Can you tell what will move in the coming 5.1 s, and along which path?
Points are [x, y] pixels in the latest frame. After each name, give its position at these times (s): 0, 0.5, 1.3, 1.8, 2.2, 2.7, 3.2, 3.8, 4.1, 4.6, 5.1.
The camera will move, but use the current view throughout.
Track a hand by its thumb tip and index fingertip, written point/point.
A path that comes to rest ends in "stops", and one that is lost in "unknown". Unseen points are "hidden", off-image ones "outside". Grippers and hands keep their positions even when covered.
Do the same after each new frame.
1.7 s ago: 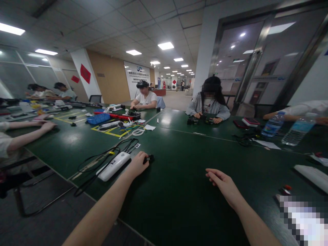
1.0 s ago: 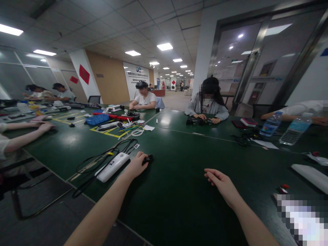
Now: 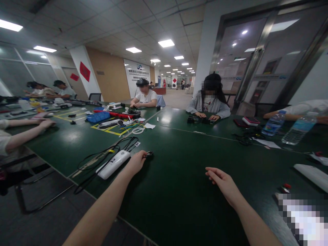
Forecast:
small black device: [149, 154] [150, 157] [148, 154] [148, 155] [146, 155] [148, 155] [195, 173] [197, 176] stops
tiny silver insert: hidden hidden hidden hidden hidden hidden [199, 174] [202, 178] [201, 177] [218, 166] [221, 167]
left hand: [145, 159]/[147, 155] [148, 159]/[149, 156] [146, 160]/[147, 152] [146, 157]/[149, 153] [147, 156]/[145, 150] [146, 156]/[143, 154] [194, 177]/[193, 165] [197, 181]/[195, 165] stops
right hand: [210, 171]/[206, 169] [210, 171]/[206, 169] [210, 171]/[206, 169] [210, 172]/[206, 169] [210, 172]/[206, 169] [210, 172]/[205, 169] [217, 168]/[210, 166] [205, 184]/[201, 175] [203, 182]/[200, 176] [220, 167]/[218, 165] [225, 166]/[221, 165]

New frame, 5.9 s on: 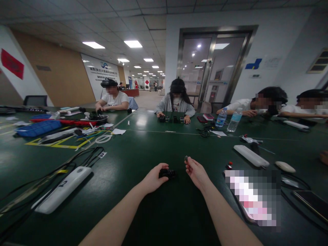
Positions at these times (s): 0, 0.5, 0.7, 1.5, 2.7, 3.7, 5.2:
small black device: [168, 174] [166, 174] [167, 174] [167, 171] [105, 171] [112, 169] [112, 168]
tiny silver insert: [186, 159] [181, 160] [177, 162] [171, 170] hidden hidden hidden
left hand: [166, 179]/[169, 166] [167, 179]/[169, 166] [166, 180]/[169, 167] [169, 173]/[170, 171] [101, 169]/[102, 169] [111, 169]/[112, 166] [111, 171]/[112, 168]
right hand: [188, 158]/[186, 159] [183, 161]/[182, 157] [179, 164]/[178, 159] [172, 174]/[170, 167] [180, 166]/[178, 162] stops

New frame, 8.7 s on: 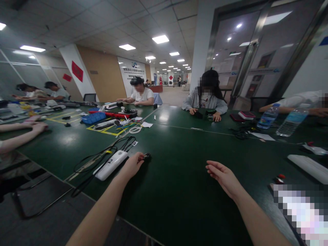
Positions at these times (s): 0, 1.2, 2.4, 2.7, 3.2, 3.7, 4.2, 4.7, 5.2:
small black device: [147, 158] [146, 156] [154, 158] [190, 170] stops
tiny silver insert: hidden hidden [156, 158] [193, 171] [197, 173] stops
left hand: [143, 161]/[145, 157] [145, 157]/[145, 156] [154, 162]/[153, 154] [189, 175]/[190, 167] [191, 177]/[193, 166] [190, 175]/[192, 163] stops
right hand: [210, 166]/[207, 162] [210, 166]/[207, 162] [212, 166]/[208, 162] [213, 165]/[210, 161] [214, 163]/[211, 161] [211, 166]/[207, 162] [201, 177]/[198, 169] [199, 176]/[197, 171] [198, 176]/[197, 171]

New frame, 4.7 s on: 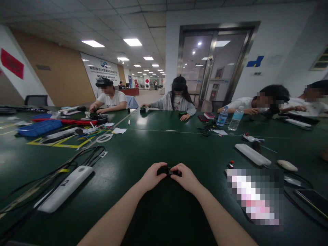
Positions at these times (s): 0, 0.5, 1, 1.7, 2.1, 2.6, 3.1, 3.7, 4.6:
small black device: [166, 171] [166, 171] [166, 171] [166, 170] [167, 171] [166, 170] [167, 170] [167, 169] [119, 166]
tiny silver insert: [171, 172] [171, 172] [184, 160] [187, 158] [184, 158] [182, 158] [179, 160] [170, 168] hidden
left hand: [165, 175]/[166, 164] [165, 175]/[167, 165] [165, 175]/[167, 164] [164, 175]/[166, 164] [164, 175]/[168, 165] [166, 175]/[169, 165] [167, 174]/[168, 164] [170, 171]/[171, 168] [118, 169]/[120, 166]
right hand: [172, 176]/[170, 172] [171, 176]/[170, 172] [186, 160]/[185, 158] [189, 157]/[187, 157] [186, 158]/[185, 157] [185, 159]/[183, 156] [182, 160]/[180, 157] [173, 169]/[171, 165] [183, 162]/[179, 161]

